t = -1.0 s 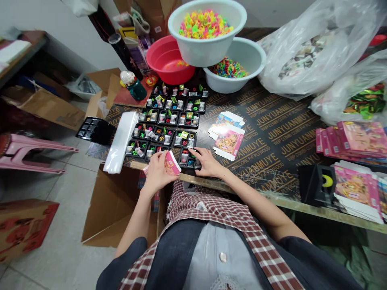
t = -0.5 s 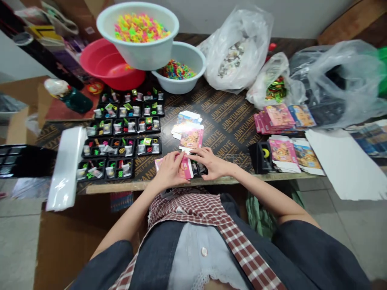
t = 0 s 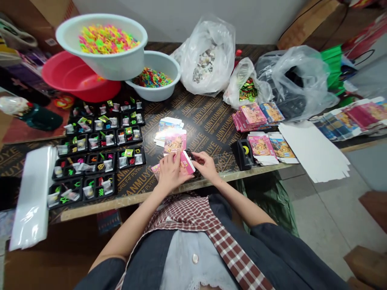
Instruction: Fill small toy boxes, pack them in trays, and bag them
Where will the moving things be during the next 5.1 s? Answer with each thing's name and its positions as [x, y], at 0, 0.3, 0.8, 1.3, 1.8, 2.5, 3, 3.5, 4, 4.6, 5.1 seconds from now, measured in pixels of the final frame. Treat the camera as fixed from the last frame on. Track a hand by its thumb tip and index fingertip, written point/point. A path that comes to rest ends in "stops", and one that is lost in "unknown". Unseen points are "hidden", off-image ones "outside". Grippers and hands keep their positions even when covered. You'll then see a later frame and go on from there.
pink toy box: [179, 166] [182, 170] [187, 172] [189, 172] [191, 173] [220, 161] [225, 161] [227, 162] [222, 161] [221, 157] [212, 156]
strip of clear tape: hidden hidden hidden hidden hidden hidden [254, 162] [254, 165] [212, 164] hidden hidden
left hand: [190, 174]/[179, 150] [192, 168]/[190, 152] [180, 163]/[180, 160] [185, 167]/[183, 168] [185, 168]/[184, 170] [198, 159]/[208, 151] [202, 162]/[214, 158] [205, 163]/[213, 156] [206, 164]/[212, 161] [222, 186]/[241, 181] unknown
right hand: [190, 159]/[188, 153] [198, 149]/[190, 150] [192, 156]/[192, 153] [197, 159]/[195, 163] [195, 162]/[196, 163] [254, 159]/[252, 158] [256, 165]/[254, 168] [252, 167]/[247, 167] [215, 166]/[206, 165] [214, 164]/[210, 161] [204, 167]/[214, 151]

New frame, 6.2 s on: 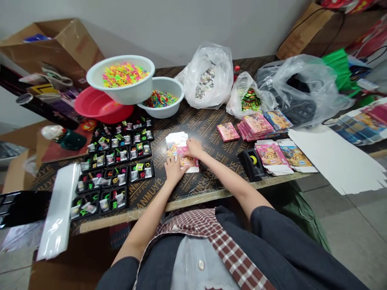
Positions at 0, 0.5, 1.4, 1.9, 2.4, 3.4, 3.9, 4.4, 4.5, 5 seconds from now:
pink toy box: [188, 159] [189, 176] [193, 178] [196, 180] [196, 183] [216, 173] stops
strip of clear tape: hidden hidden hidden hidden hidden hidden [262, 177] [226, 173] [216, 173] hidden
left hand: [187, 164]/[179, 155] [188, 181]/[196, 170] [186, 173]/[186, 169] [188, 174]/[188, 172] [192, 176]/[191, 174] [206, 173]/[216, 169] [205, 170]/[215, 165] [204, 171]/[212, 165] [205, 170]/[211, 166] [209, 171]/[210, 171]
right hand: [182, 156]/[185, 145] [187, 171]/[195, 165] [203, 165]/[199, 170] [204, 171]/[201, 169] [201, 174]/[200, 174] [260, 171]/[259, 172] [263, 177]/[262, 180] [237, 175]/[229, 172] [222, 175]/[214, 172] [214, 173]/[210, 176]

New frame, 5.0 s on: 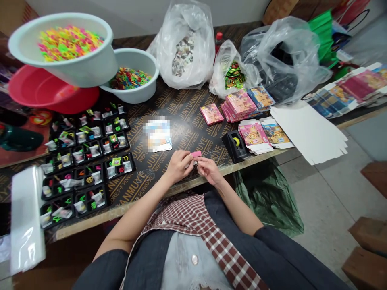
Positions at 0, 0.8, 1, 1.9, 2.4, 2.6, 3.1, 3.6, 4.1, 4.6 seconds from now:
pink toy box: [195, 158] [164, 175] [162, 175] [164, 168] [172, 168] [175, 171] [176, 166] [181, 170] [179, 173] [180, 175]
black tray of small toys: [119, 166] [117, 169] [118, 169] [191, 156] [189, 165] [191, 169] [185, 164] [179, 159] hidden hidden
left hand: [191, 158]/[193, 158] [188, 178]/[188, 168] [186, 179]/[186, 171] [167, 176]/[168, 152] [178, 180]/[172, 152] [180, 181]/[179, 156] [183, 173]/[178, 150] [171, 164]/[176, 163] [170, 167]/[169, 165] [173, 169]/[173, 168]
right hand: [195, 161]/[192, 164] [128, 177]/[113, 160] [127, 176]/[110, 161] [196, 166]/[189, 144] [192, 174]/[180, 154] [187, 177]/[175, 156] [183, 161]/[181, 158] [182, 154]/[185, 155] [186, 161]/[184, 156] [180, 163]/[183, 163]

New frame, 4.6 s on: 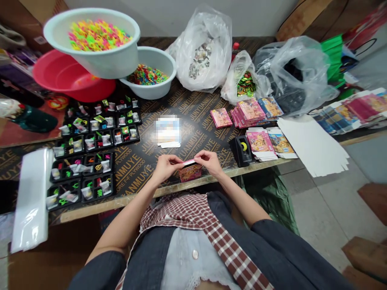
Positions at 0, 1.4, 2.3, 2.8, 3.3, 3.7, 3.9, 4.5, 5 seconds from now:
pink toy box: [190, 171] [198, 169] [216, 156] [218, 157] [216, 157] [216, 156] [214, 157] [191, 158] [218, 112]
strip of clear tape: hidden hidden [253, 158] [252, 165] [214, 161] hidden hidden hidden hidden
left hand: [184, 165]/[184, 164] [190, 168]/[192, 166] [200, 157]/[213, 153] [206, 157]/[210, 153] [205, 157]/[210, 155] [207, 157]/[211, 156] [208, 158]/[210, 159] [180, 147]/[177, 139] [175, 138]/[160, 121]
right hand: [193, 159]/[194, 160] [198, 166]/[195, 166] [255, 163]/[255, 164] [253, 165]/[252, 168] [223, 162]/[214, 162] [217, 157]/[208, 161] [218, 153]/[207, 166] [185, 168]/[192, 149] [210, 122]/[216, 112]

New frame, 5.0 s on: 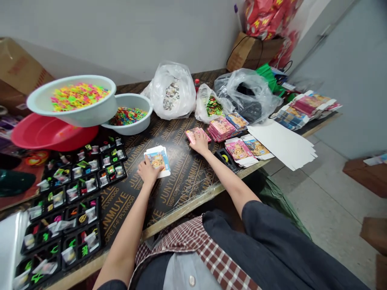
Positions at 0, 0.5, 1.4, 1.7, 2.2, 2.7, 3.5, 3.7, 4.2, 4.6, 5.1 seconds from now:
pink toy box: [195, 135] [207, 133] stops
blue toy box: [158, 161] [162, 172] [174, 185] [180, 182] [183, 183] [182, 183] [183, 183] [189, 181] [192, 182] [195, 183] [197, 184]
strip of clear tape: hidden hidden hidden hidden hidden hidden hidden hidden hidden [238, 173] [197, 186]
left hand: [162, 166]/[145, 154] [159, 168]/[155, 165] [177, 192]/[179, 178] [181, 188]/[179, 187] [174, 180]/[175, 182] [176, 177]/[176, 178] [180, 181]/[180, 179] [183, 179]/[190, 172] [186, 181]/[195, 174] [191, 183]/[195, 178] [191, 187]/[195, 181]
right hand: [191, 144]/[194, 134] [195, 138]/[195, 128] [180, 181]/[180, 164] [184, 182]/[181, 177] [191, 172]/[187, 175] [189, 172]/[187, 174] [189, 184]/[188, 175] [229, 168]/[228, 163] [237, 168]/[237, 171] [239, 173]/[239, 177] [202, 188]/[195, 188]

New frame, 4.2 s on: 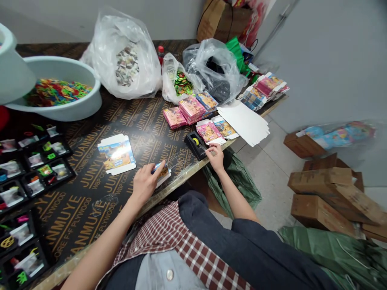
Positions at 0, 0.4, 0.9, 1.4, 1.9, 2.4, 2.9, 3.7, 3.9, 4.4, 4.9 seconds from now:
blue toy box: [161, 172] [164, 172] [165, 173] [166, 172] [136, 189] [139, 187] [110, 206] [120, 187] [127, 188] [134, 182] [138, 180]
black tray of small toys: [47, 177] [47, 177] [47, 177] [47, 177] [47, 177] [47, 187] [90, 165] [141, 179] [146, 181] [149, 171] hidden
small green packet: hidden hidden hidden hidden hidden hidden [88, 160] [138, 174] [140, 178] [147, 167] [145, 152]
strip of clear tape: hidden [207, 155] [164, 176] hidden hidden hidden hidden hidden hidden hidden hidden
left hand: [154, 171]/[164, 162] [158, 173]/[163, 167] [158, 177]/[163, 171] [165, 174]/[167, 172] [119, 207]/[135, 202] [146, 197]/[140, 181] [122, 216]/[123, 184] [126, 199]/[115, 171] [136, 199]/[128, 172] [143, 190]/[133, 167] [148, 187]/[136, 163]
right hand: [206, 151]/[206, 154] [208, 155]/[209, 160] [169, 177]/[162, 178] [167, 181]/[165, 182] [103, 173]/[100, 154] [58, 199]/[37, 182] [101, 176]/[78, 155] [147, 189]/[129, 170] [150, 190]/[129, 175] [147, 169]/[147, 164] [144, 171]/[148, 172]

